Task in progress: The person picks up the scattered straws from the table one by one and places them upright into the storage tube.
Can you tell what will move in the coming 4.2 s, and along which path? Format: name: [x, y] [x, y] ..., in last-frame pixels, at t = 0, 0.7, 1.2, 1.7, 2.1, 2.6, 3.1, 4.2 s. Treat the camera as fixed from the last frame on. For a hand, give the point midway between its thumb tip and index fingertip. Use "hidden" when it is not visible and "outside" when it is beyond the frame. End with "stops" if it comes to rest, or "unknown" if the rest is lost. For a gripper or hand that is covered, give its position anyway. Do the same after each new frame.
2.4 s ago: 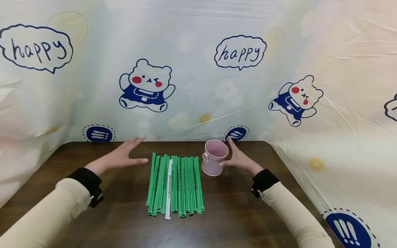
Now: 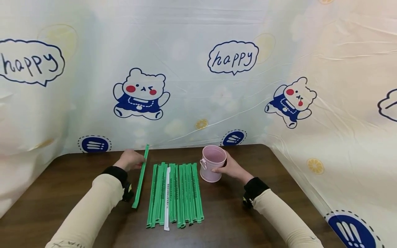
green wrapped straw: [141, 177] [173, 117] [213, 128] [219, 145] [220, 150] stops
left hand: [138, 161] [168, 106] [208, 117] [215, 135] [217, 144] [216, 145] [158, 146] [147, 178]

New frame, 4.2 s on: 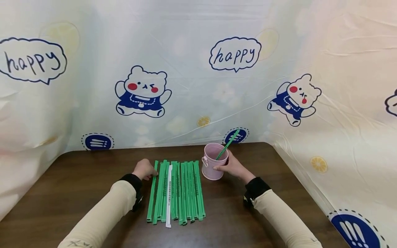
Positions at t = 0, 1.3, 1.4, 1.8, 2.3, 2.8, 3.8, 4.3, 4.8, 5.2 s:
green wrapped straw: [153, 192] [158, 150] [161, 140] [186, 111] [212, 120] [223, 141] [226, 147] stops
left hand: [149, 175] [156, 130] [159, 121] [182, 96] [207, 106] [221, 131] [225, 144] [209, 127] [158, 149] [151, 174]

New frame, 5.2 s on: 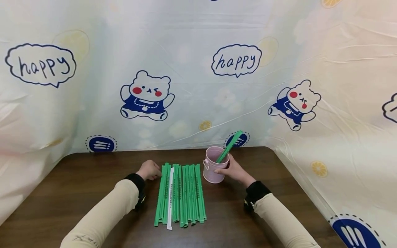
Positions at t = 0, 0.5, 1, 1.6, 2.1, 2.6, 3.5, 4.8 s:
green wrapped straw: [159, 196] [153, 194] [153, 191] [168, 140] [197, 109] [216, 117] [226, 147] [227, 151]
left hand: [153, 176] [153, 175] [153, 171] [165, 119] [192, 91] [212, 101] [225, 139] [233, 143]

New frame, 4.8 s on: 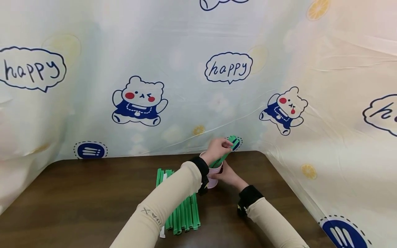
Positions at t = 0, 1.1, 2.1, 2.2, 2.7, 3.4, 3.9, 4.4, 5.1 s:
green wrapped straw: [157, 199] [157, 199] [153, 198] [152, 198] [151, 195] [165, 140] [189, 117] [214, 129] [218, 154]
left hand: [227, 147] [153, 167] [152, 179] [152, 179] [150, 174] [161, 120] [185, 99] [211, 114] [218, 142]

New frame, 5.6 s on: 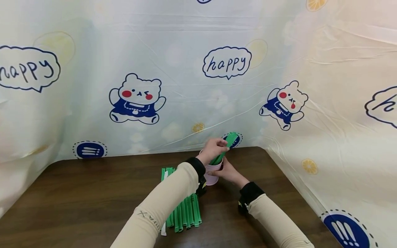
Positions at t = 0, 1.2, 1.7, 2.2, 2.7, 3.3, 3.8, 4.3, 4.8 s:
green wrapped straw: [161, 199] [161, 199] [161, 199] [158, 198] [157, 198] [157, 173] [176, 121] [210, 125] [219, 142]
left hand: [223, 147] [160, 162] [154, 178] [153, 178] [155, 179] [154, 151] [172, 99] [205, 108] [215, 128]

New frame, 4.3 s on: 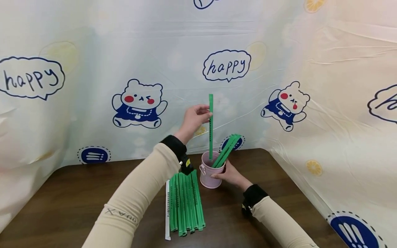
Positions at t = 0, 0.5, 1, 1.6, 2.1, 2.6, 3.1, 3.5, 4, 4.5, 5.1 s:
green wrapped straw: [211, 127] [220, 144] [221, 153] stops
white wrapped straw: [167, 207] [167, 207] [167, 207] [167, 207] [167, 207] [167, 207] [158, 200] [158, 200] [161, 177] [181, 122] [212, 127]
left hand: [206, 110] [216, 130] [219, 145] [215, 144] [169, 143] [162, 185] [160, 185] [159, 183] [159, 159] [176, 105] [208, 111]

